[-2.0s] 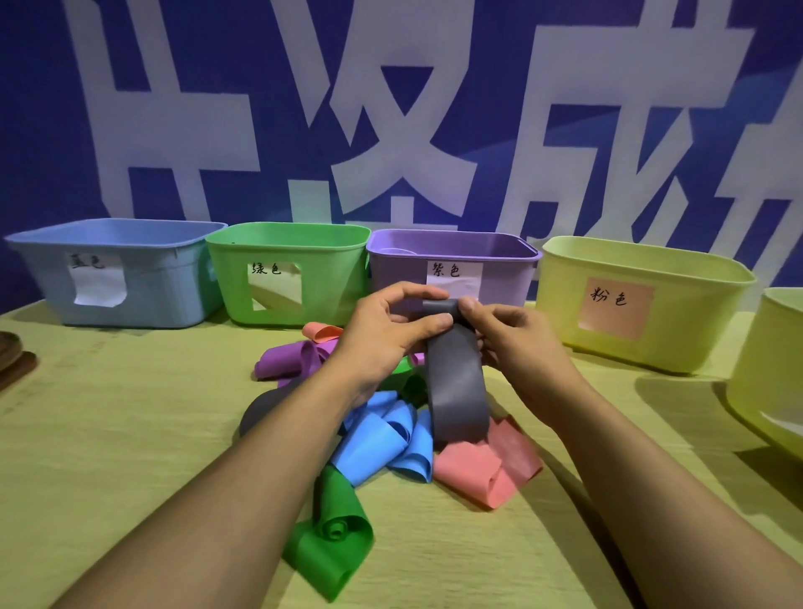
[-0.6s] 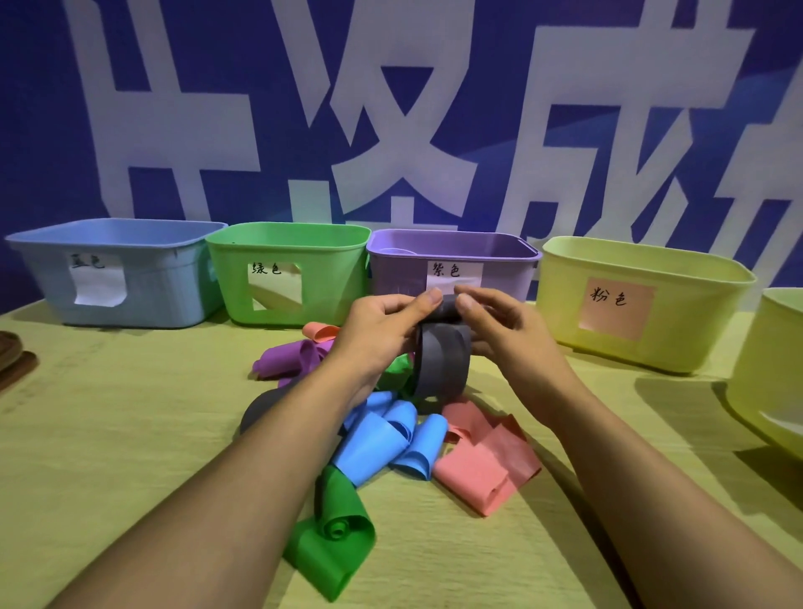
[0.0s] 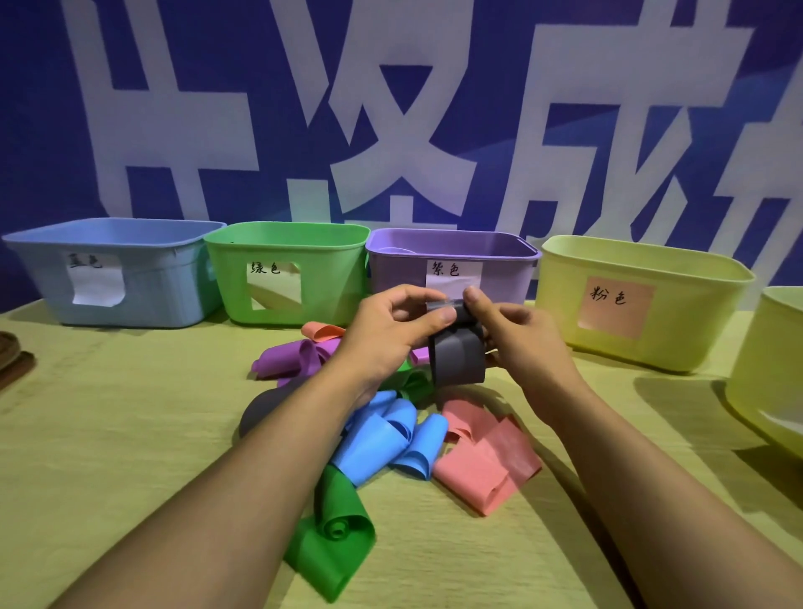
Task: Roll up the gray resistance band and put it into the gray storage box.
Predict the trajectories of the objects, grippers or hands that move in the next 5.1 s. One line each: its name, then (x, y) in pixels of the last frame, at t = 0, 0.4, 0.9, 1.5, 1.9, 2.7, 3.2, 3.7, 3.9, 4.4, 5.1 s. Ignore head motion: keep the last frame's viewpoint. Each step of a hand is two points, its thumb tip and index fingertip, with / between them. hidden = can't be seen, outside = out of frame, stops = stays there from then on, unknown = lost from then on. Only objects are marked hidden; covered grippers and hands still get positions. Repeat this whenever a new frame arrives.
gray resistance band: (455, 343) (455, 338) (441, 337) (449, 333) (454, 331) (446, 322) (455, 319) (438, 307) (438, 306) (443, 304) (464, 312)
left hand: (449, 317)/(446, 301) (449, 313)/(443, 298) (449, 280)/(441, 331) (446, 307)/(450, 316) (451, 332)/(454, 314) (446, 296)/(448, 327) (447, 312)/(445, 320) (445, 315)/(441, 304) (445, 315)/(441, 303) (447, 315)/(440, 296) (450, 317)/(448, 281)
right hand: (469, 289)/(455, 317) (467, 299)/(453, 309) (454, 314)/(445, 304) (474, 285)/(452, 329) (461, 298)/(453, 327) (453, 318)/(447, 310) (449, 331)/(448, 305) (462, 304)/(448, 306) (460, 303)/(447, 313) (460, 308)/(450, 313) (476, 313)/(451, 312)

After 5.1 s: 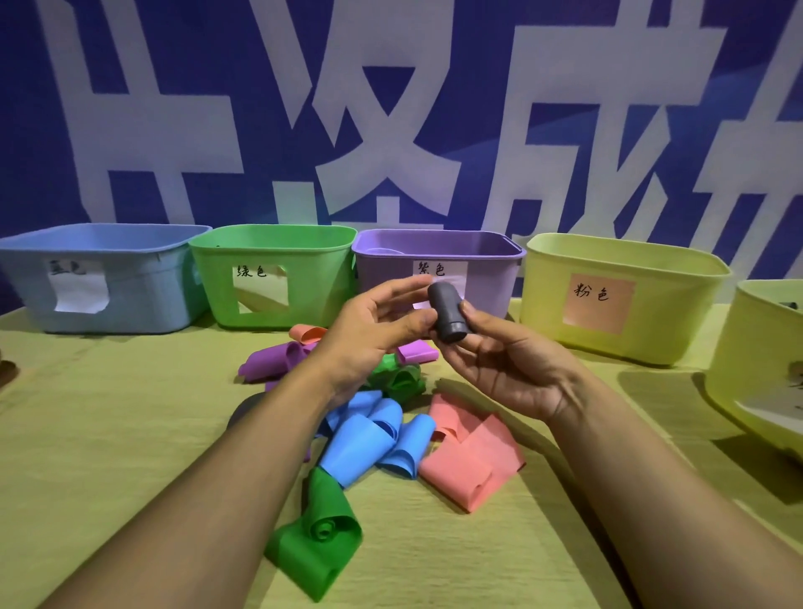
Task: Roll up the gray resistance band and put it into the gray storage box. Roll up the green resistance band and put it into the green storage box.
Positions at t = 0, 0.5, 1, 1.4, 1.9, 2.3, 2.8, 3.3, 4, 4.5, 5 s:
gray resistance band: (448, 311) (456, 309) (545, 239) outside hidden hidden hidden hidden hidden hidden hidden
green resistance band: (397, 379) (397, 379) (397, 379) (397, 379) (397, 379) (397, 379) (397, 379) (397, 379) (377, 358) (399, 325) (405, 301)
left hand: (435, 317)/(433, 281) (416, 300)/(418, 288) (486, 234)/(489, 238) (670, 237)/(661, 243) (729, 295)/(717, 297) (657, 284)/(644, 276) (396, 272)/(395, 264) (374, 352)/(374, 344) (365, 327)/(368, 292) (392, 294)/(398, 270) (424, 311)/(414, 264)
right hand: (459, 313)/(435, 312) (456, 310)/(458, 301) (547, 232)/(548, 224) outside outside (759, 218)/(742, 210) (431, 280)/(432, 271) (378, 349)/(388, 341) (394, 338)/(395, 329) (424, 290)/(430, 286) (434, 295)/(424, 280)

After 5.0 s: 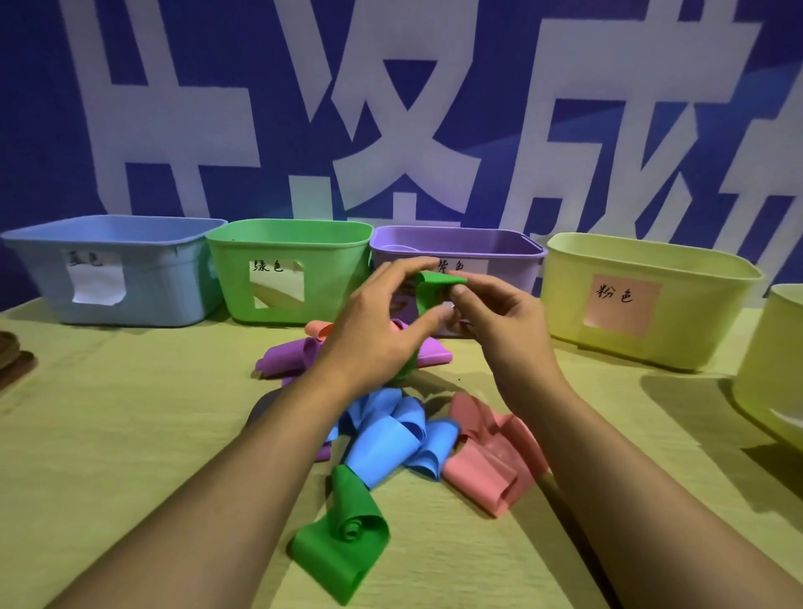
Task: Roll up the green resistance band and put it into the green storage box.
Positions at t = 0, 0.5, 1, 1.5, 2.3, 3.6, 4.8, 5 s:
green resistance band: (430, 299) (414, 315) (424, 243) (410, 262) (432, 348) (427, 388) stops
left hand: (447, 309)/(438, 261) (425, 271)/(423, 273) (431, 138)/(436, 144) (406, 90)/(413, 109) (426, 194)/(426, 195) (439, 289)/(444, 277) (435, 296)/(436, 284) (435, 300)/(436, 283)
right hand: (457, 293)/(446, 278) (420, 314)/(426, 286) (405, 321)/(419, 325) (399, 374)/(396, 369) (417, 403)/(478, 442) (459, 285)/(447, 288) (461, 280)/(444, 299) (456, 289)/(444, 299)

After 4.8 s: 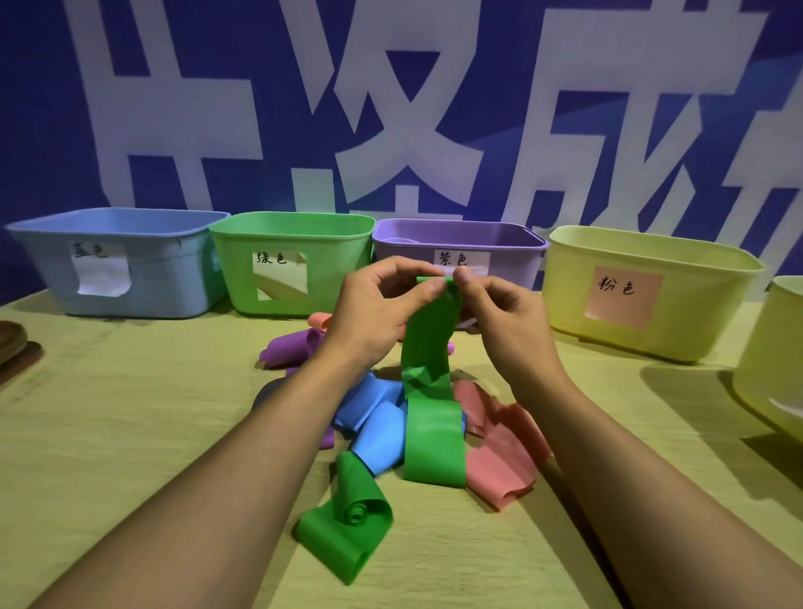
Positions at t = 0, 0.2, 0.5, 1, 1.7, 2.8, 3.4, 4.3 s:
left hand: (438, 286)/(438, 275) (437, 290)/(439, 274) (439, 295)/(439, 273) (428, 276)/(428, 276) (432, 296)/(433, 281) (431, 290)/(429, 290) (441, 306)/(436, 288) (438, 294)/(439, 297)
right hand: (463, 271)/(447, 290) (458, 280)/(447, 290) (458, 285)/(449, 284) (446, 292)/(444, 287) (465, 276)/(443, 295) (460, 290)/(445, 287) (452, 291)/(443, 300) (464, 275)/(447, 317)

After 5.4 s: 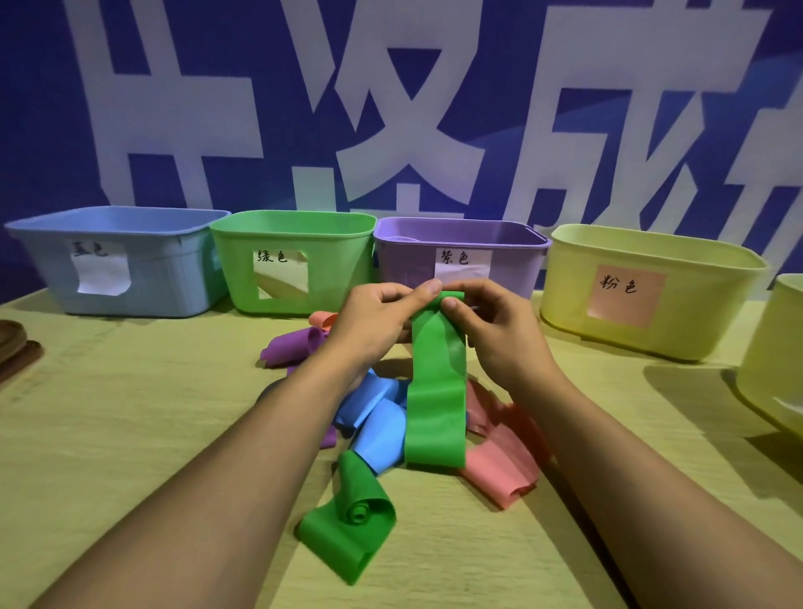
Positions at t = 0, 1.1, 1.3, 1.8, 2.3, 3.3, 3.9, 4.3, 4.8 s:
green resistance band: (438, 378) (440, 365) (441, 360) (438, 357) (447, 353) (437, 323) (444, 327) (440, 317) (436, 321)
left hand: (437, 285)/(434, 306) (445, 303)/(440, 289) (440, 280)/(443, 300) (437, 292)/(438, 295) (447, 309)/(445, 292) (436, 285)/(440, 302) (442, 304)/(443, 288) (441, 278)/(445, 298) (436, 286)/(439, 307)
right hand: (446, 302)/(441, 291) (454, 292)/(445, 300) (451, 295)/(445, 296) (453, 285)/(443, 303) (457, 283)/(449, 315) (466, 272)/(446, 300) (458, 277)/(447, 314) (452, 291)/(445, 298) (449, 295)/(442, 298)

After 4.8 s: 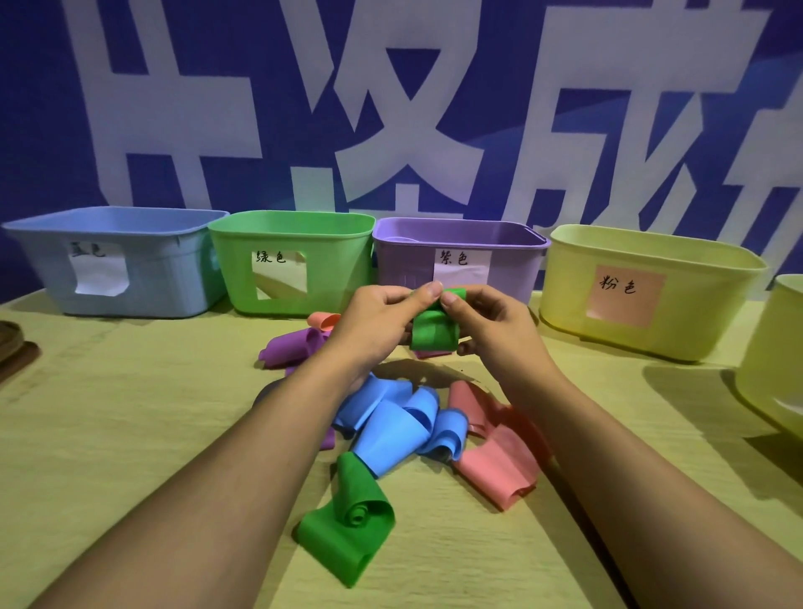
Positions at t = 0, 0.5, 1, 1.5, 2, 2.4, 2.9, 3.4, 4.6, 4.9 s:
green resistance band: (435, 321) (436, 317) (432, 311) (436, 309) (443, 311) (433, 308) (427, 305) (430, 278) (343, 229) hidden
left hand: (435, 286)/(438, 308) (431, 284)/(436, 301) (436, 309)/(435, 294) (435, 280)/(443, 306) (439, 298)/(442, 305) (439, 314)/(437, 301) (437, 322)/(431, 300) (438, 285)/(436, 277) (349, 234)/(324, 233) (349, 236)/(321, 234)
right hand: (448, 295)/(441, 299) (445, 294)/(437, 308) (450, 290)/(439, 302) (458, 293)/(444, 294) (461, 279)/(441, 305) (454, 290)/(446, 316) (449, 297)/(440, 306) (447, 291)/(434, 283) (408, 315)/(419, 295) (409, 314)/(419, 294)

